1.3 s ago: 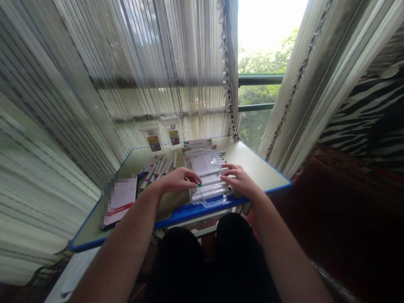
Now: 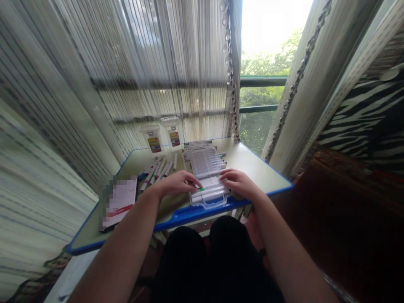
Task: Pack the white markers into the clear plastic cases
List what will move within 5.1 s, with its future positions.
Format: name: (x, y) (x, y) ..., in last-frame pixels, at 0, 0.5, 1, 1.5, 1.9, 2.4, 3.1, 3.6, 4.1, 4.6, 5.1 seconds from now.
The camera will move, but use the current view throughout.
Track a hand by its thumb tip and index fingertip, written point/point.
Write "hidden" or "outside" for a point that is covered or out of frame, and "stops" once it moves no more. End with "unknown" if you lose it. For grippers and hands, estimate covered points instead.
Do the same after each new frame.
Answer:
white marker with pale band: (175, 161) (175, 161) (175, 161) (175, 161) (174, 162) (172, 154) (209, 176) (208, 178) (208, 180) stops
left hand: (198, 192)/(201, 189) (198, 192)/(200, 190) (184, 161)/(185, 165) (177, 172)/(180, 171) (178, 173)/(180, 174) (170, 164)/(175, 160) (199, 183)/(202, 181) (197, 187)/(204, 181) (198, 185)/(203, 186) stops

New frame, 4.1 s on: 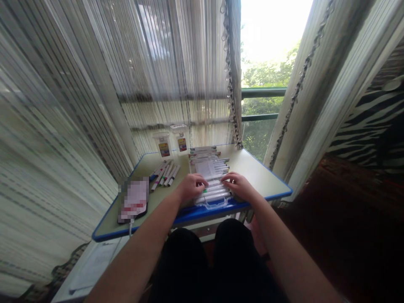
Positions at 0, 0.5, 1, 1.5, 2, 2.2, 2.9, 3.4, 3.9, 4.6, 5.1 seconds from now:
white marker with dark band: (174, 174) (174, 174) (174, 174) (174, 174) (174, 174) (174, 174) (174, 174) (174, 174) (172, 173) (207, 169) (214, 177)
left hand: (203, 187)/(208, 188) (203, 187)/(209, 188) (203, 187)/(209, 188) (204, 188)/(208, 189) (204, 189)/(208, 189) (205, 188)/(208, 189) (188, 173)/(192, 169) (186, 174)/(189, 171) (182, 177)/(185, 174) (203, 173)/(204, 172) (209, 179)/(210, 178)
right hand: (223, 182)/(220, 183) (223, 181)/(221, 182) (224, 182)/(221, 183) (224, 184)/(221, 186) (224, 184)/(222, 188) (223, 184)/(222, 188) (224, 183)/(220, 182) (223, 186)/(221, 184) (223, 185)/(220, 182) (223, 182)/(222, 168) (226, 177)/(224, 174)

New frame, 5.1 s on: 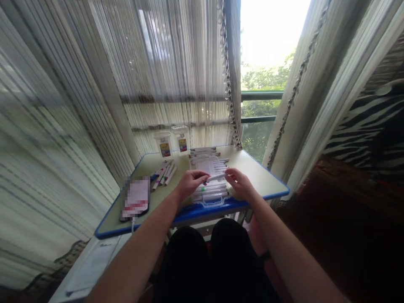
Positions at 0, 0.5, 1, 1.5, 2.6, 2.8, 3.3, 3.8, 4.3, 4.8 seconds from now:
left hand: (209, 178)/(210, 177) (199, 181)/(205, 178) (199, 183)/(203, 181) (199, 182)/(202, 185) (200, 185)/(201, 187) (199, 185)/(201, 186) (196, 179)/(198, 181) (193, 177)/(196, 179) (193, 177)/(196, 179) (186, 173)/(189, 169)
right hand: (226, 177)/(224, 174) (224, 179)/(224, 178) (224, 180)/(222, 179) (225, 180)/(221, 180) (223, 182)/(220, 182) (223, 182)/(220, 182) (223, 181)/(220, 176) stops

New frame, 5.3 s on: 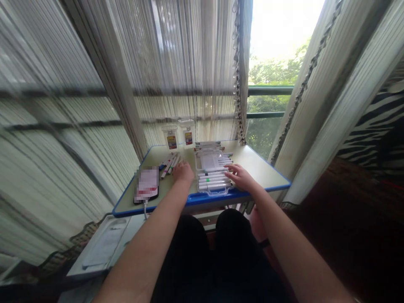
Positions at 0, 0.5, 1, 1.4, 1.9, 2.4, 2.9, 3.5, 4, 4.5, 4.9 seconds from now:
white marker with pink band: (179, 162) (178, 163) (208, 162) (217, 164) (218, 168) (217, 167) (215, 168) stops
left hand: (186, 167)/(188, 166) (183, 167)/(186, 166) (198, 164)/(204, 162) (206, 172)/(211, 167) (211, 172)/(215, 169) (204, 170)/(208, 165) (203, 170)/(206, 168) (202, 171)/(204, 171) (199, 170)/(204, 173) stops

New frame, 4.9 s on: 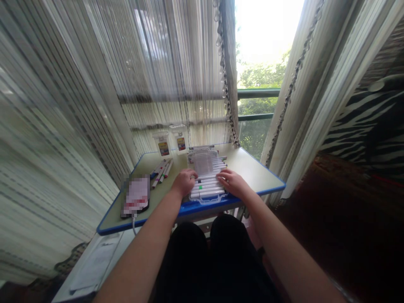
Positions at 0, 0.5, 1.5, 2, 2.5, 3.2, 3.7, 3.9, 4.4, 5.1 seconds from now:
left hand: (192, 179)/(198, 179) (194, 178)/(199, 181) (191, 177)/(198, 176) (189, 172)/(188, 172) (188, 172)/(189, 169) (189, 177)/(189, 171) (191, 180)/(190, 170) (192, 180)/(189, 167) (190, 171)/(189, 165) (187, 169)/(186, 165)
right hand: (218, 178)/(215, 178) (217, 178)/(215, 180) (219, 177)/(215, 172) (221, 177)/(217, 172) (222, 175)/(217, 171) (222, 177)/(218, 174) (223, 176)/(217, 175) (224, 178)/(217, 179) (223, 178)/(219, 177) (223, 180)/(217, 179)

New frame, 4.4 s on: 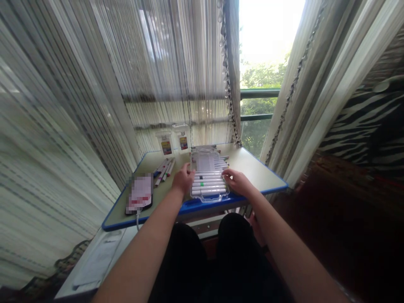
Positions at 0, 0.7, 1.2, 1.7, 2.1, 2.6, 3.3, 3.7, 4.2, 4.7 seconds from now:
open clear plastic case: (208, 174) (204, 176) (205, 176) (206, 181) stops
white marker with colored band: (170, 167) (170, 167) (170, 167) (170, 167) (170, 167) (169, 169) (168, 172) (184, 166) (206, 158) (208, 159)
left hand: (193, 171)/(191, 165) (190, 168)/(188, 164) (187, 172)/(187, 166) (190, 174)/(190, 176) (190, 173)/(189, 179) (181, 157)/(182, 156) (180, 168)/(182, 169) unknown
right hand: (225, 177)/(221, 176) (225, 179)/(219, 179) (224, 177)/(217, 176) (224, 175)/(220, 175) (226, 175)/(222, 174) (220, 162)/(217, 162) (216, 161)/(216, 161) (217, 161)/(216, 164) (215, 161)/(215, 154) (215, 160)/(212, 158)

